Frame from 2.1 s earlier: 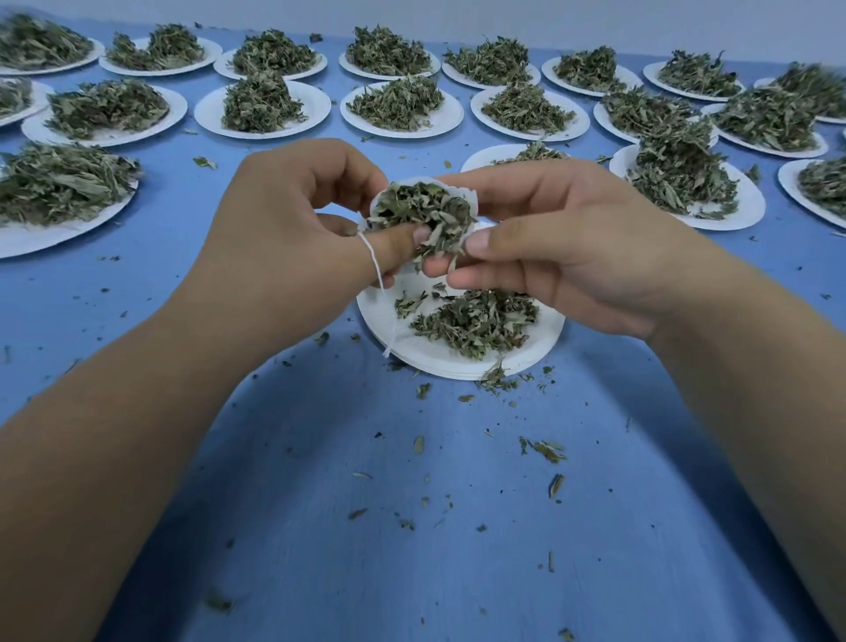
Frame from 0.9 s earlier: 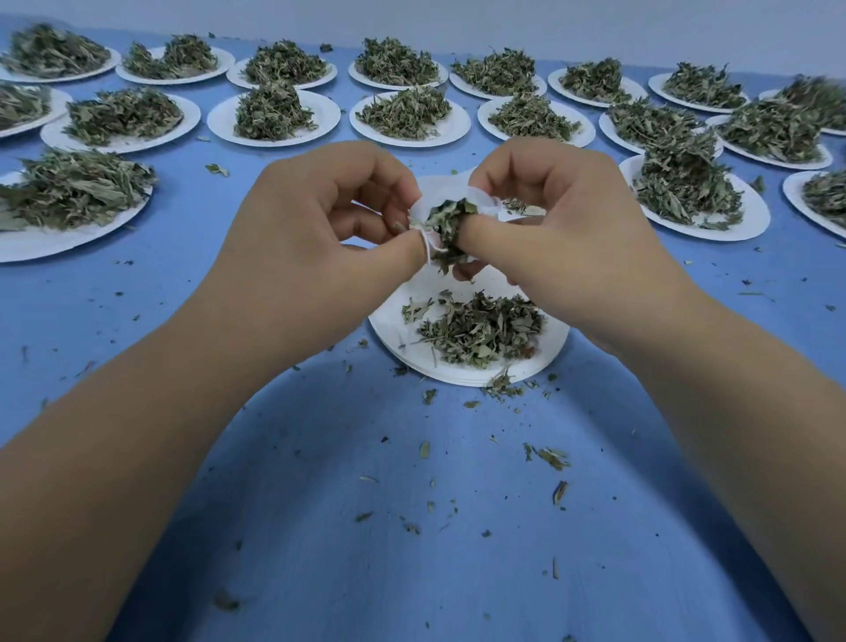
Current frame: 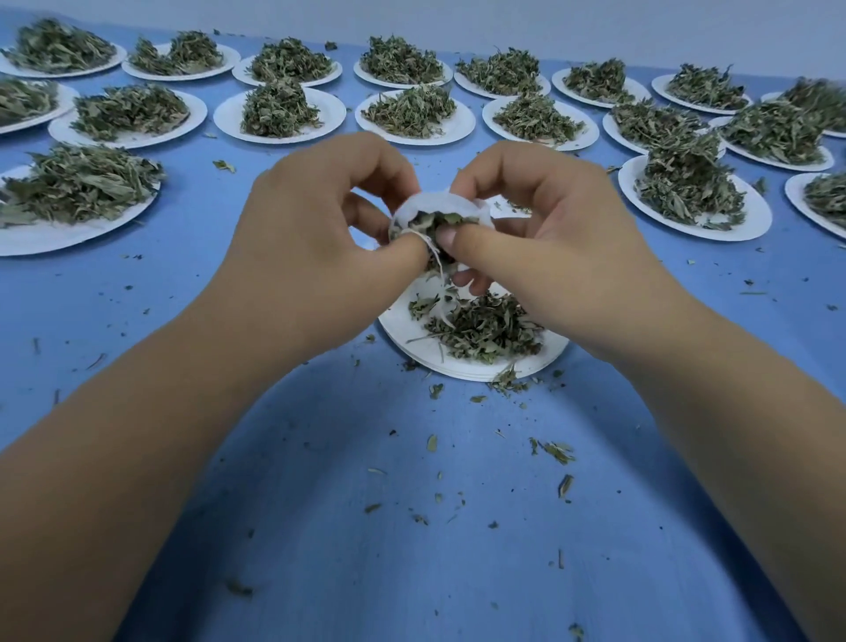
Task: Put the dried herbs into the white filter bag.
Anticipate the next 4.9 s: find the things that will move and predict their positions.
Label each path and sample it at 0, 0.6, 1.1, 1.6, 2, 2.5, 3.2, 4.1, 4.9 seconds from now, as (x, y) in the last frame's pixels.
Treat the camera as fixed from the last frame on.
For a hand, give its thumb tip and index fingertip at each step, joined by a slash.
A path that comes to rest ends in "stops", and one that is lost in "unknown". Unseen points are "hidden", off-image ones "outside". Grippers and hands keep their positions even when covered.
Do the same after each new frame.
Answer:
white drawstring filter bag: (439, 228) (459, 217) (455, 203) (470, 204) (458, 207) (479, 208) (476, 222) (502, 201) (429, 173)
left hand: (417, 227)/(422, 197) (456, 247)/(430, 195) (453, 243)/(425, 184) (383, 239)/(406, 183) (446, 251)/(418, 186) (368, 220)/(376, 204) (435, 248)/(437, 243) (319, 260)/(339, 274) (393, 154)/(410, 132)
right hand: (437, 227)/(453, 217) (487, 218)/(515, 209) (477, 211)/(506, 199) (493, 200)/(528, 191) (484, 204)/(515, 198) (492, 198)/(538, 194) (489, 204)/(534, 200) (509, 185)/(559, 188) (496, 200)/(516, 207)

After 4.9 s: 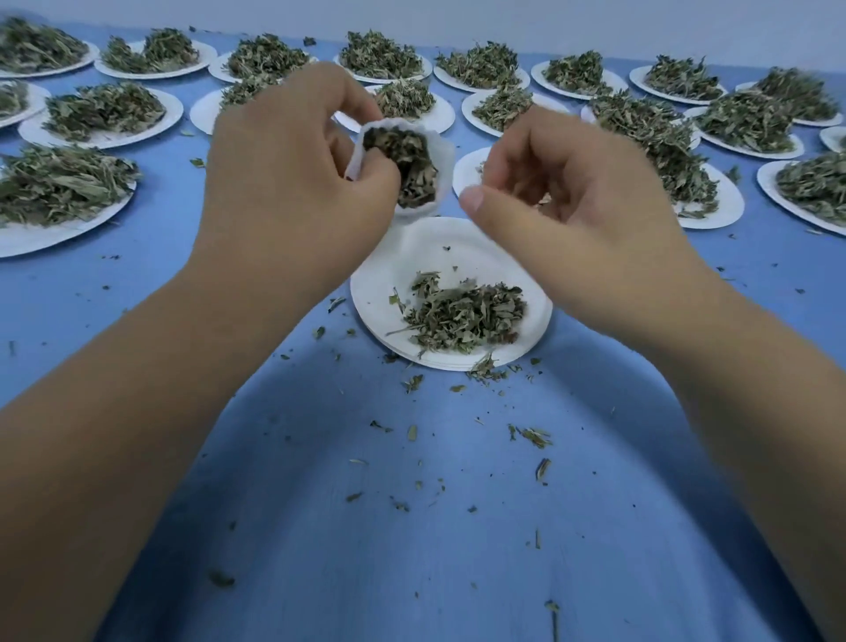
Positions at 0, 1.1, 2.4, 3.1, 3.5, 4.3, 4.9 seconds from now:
white drawstring filter bag: (402, 167) (426, 208) (392, 237) (392, 234) (409, 237) (421, 240) (424, 242)
pile of dried herbs: (465, 315) (548, 172) (451, 249) (462, 241) (457, 221) (446, 250) hidden
left hand: (366, 149)/(382, 126) (392, 195)/(408, 159) (417, 268)/(416, 219) (425, 253)/(421, 216) (430, 271)/(409, 226) (431, 231)/(410, 240) (431, 236)/(413, 249)
right hand: (467, 192)/(487, 199) (493, 155)/(505, 212) (439, 215)/(445, 209) (443, 245)/(425, 214) (440, 239)/(455, 207) (434, 241)/(443, 226) (442, 249)/(434, 235)

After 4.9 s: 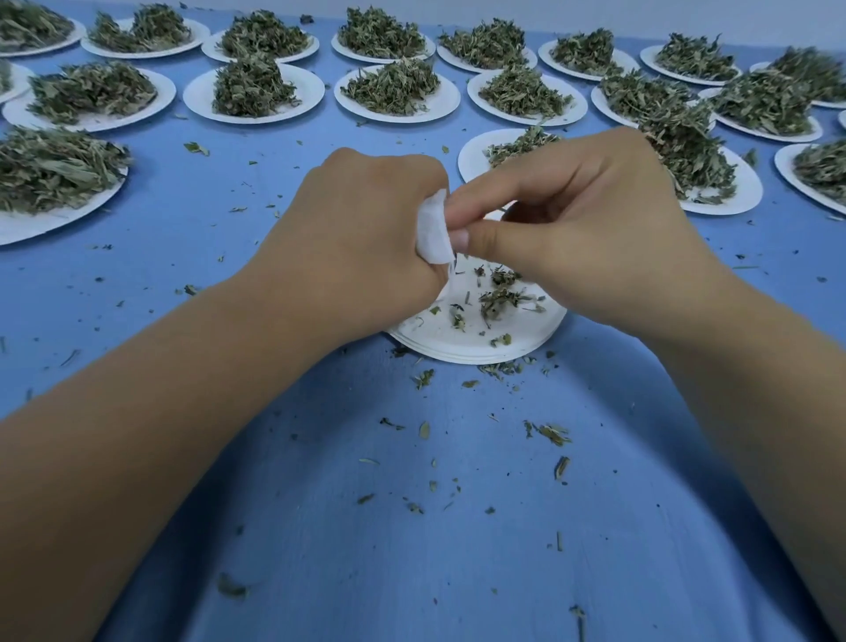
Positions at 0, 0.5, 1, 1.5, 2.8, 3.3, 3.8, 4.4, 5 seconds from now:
white drawstring filter bag: (434, 229) (451, 255) (432, 200) (458, 209) (431, 209) (459, 228) (421, 216) (442, 210) (447, 201)
pile of dried herbs: hidden hidden (473, 187) (463, 209) (440, 218) hidden hidden hidden hidden
left hand: (440, 223)/(422, 236) (447, 250)/(453, 234) (408, 239)/(447, 114) (439, 185)/(421, 192) (415, 180)/(416, 177) (451, 227)/(455, 203) (414, 173)/(424, 151) (440, 199)/(457, 168) (436, 193)/(418, 150)
right hand: (453, 236)/(447, 221) (452, 256)/(438, 191) (464, 203)/(456, 148) (443, 208)/(461, 185) (440, 231)/(458, 190) (439, 241)/(465, 208) (451, 205)/(437, 196) (435, 195)/(457, 142) (475, 184)/(463, 171)

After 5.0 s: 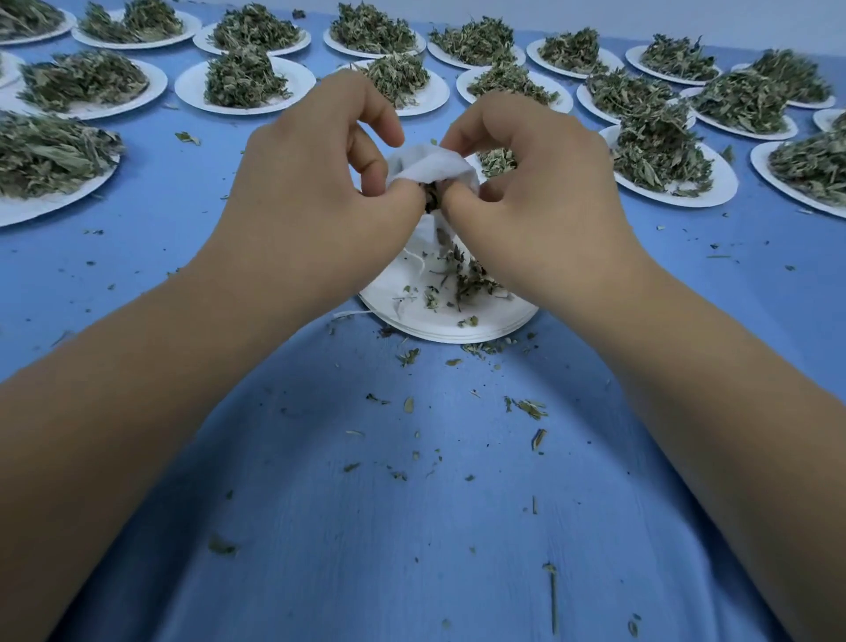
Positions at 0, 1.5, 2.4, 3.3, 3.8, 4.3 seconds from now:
white drawstring filter bag: (431, 185) (330, 153) (353, 231) (311, 136) (307, 134) (282, 124)
small dried herb crumbs: (469, 278) (462, 265) hidden (402, 25) outside hidden
left hand: (420, 177)/(403, 135) (272, 101)/(293, 94) (337, 231)/(407, 165) (376, 156)/(335, 113) (368, 141)/(342, 107) (342, 118)/(327, 93)
right hand: (458, 170)/(447, 157) (407, 272)/(420, 229) (391, 280)/(467, 316) outside outside (350, 65)/(316, 65)

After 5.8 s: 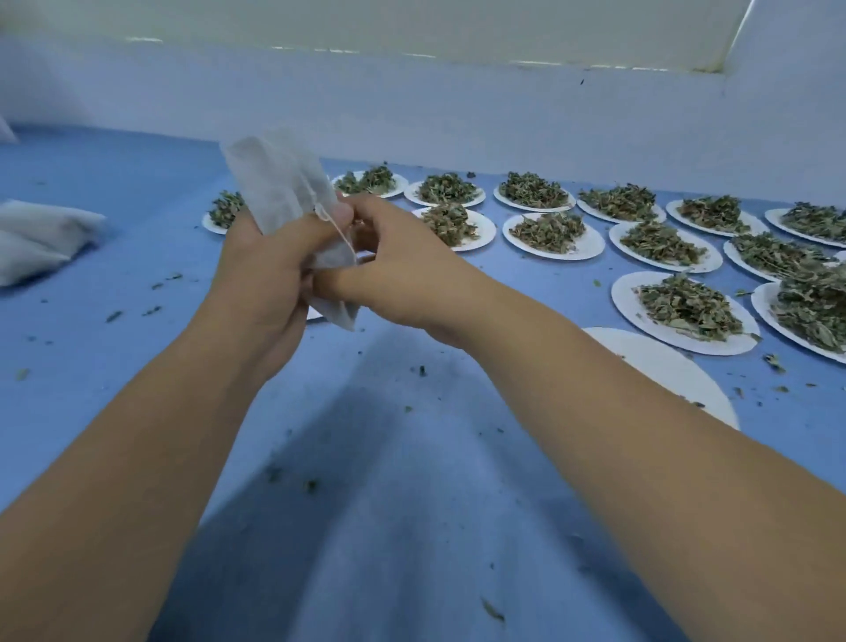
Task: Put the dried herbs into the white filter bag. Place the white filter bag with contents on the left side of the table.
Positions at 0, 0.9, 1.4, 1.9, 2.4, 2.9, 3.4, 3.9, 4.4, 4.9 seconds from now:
white drawstring filter bag: (291, 212) (101, 141) (126, 207) (126, 207) (126, 207) (126, 207) (126, 207) hidden hidden hidden
paper plate of dried herbs: (321, 287) (321, 287) (321, 287) (321, 287) (317, 287) (481, 286) (610, 353) (625, 380) (621, 387) (621, 387)
left hand: (345, 216)/(341, 203) (27, 266)/(38, 254) (82, 257)/(103, 250) (220, 240)/(236, 238) (249, 263)/(265, 234) (399, 286)/(409, 242) (521, 336)/(551, 292) (563, 328)/(586, 308) (617, 313)/(635, 289) outside
right hand: (310, 285)/(315, 227) (85, 175)/(120, 158) (213, 179)/(216, 183) (329, 202)/(344, 218) (383, 266)/(381, 279) (539, 247)/(547, 246) (687, 319)/(695, 361) (701, 351)/(692, 339) (746, 324)/(754, 352) outside

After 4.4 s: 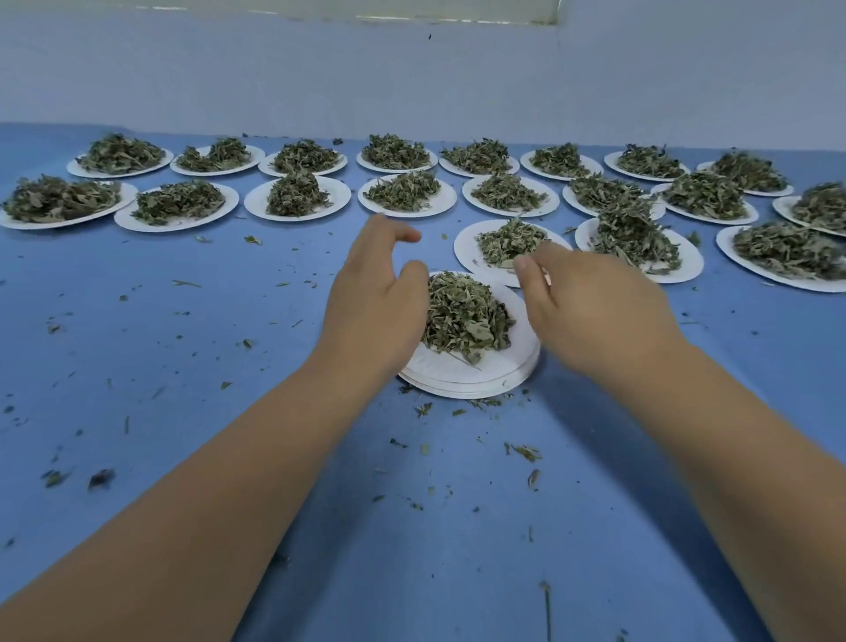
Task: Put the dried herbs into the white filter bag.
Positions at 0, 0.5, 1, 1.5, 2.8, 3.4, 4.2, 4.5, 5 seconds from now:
white drawstring filter bag: hidden outside outside outside (461, 199) (396, 252) (387, 262) (395, 273) (379, 262)
left hand: (411, 258)/(426, 232) (811, 277)/(827, 259) outside outside (433, 184)/(444, 190) (395, 255)/(389, 257) (404, 300)/(393, 234) (397, 292)/(402, 263) (371, 298)/(384, 245)
right hand: (524, 253)/(543, 278) outside outside outside (500, 196)/(498, 185) (430, 264)/(423, 252) (394, 309)/(408, 312) (408, 310)/(394, 330) (423, 297)/(363, 292)

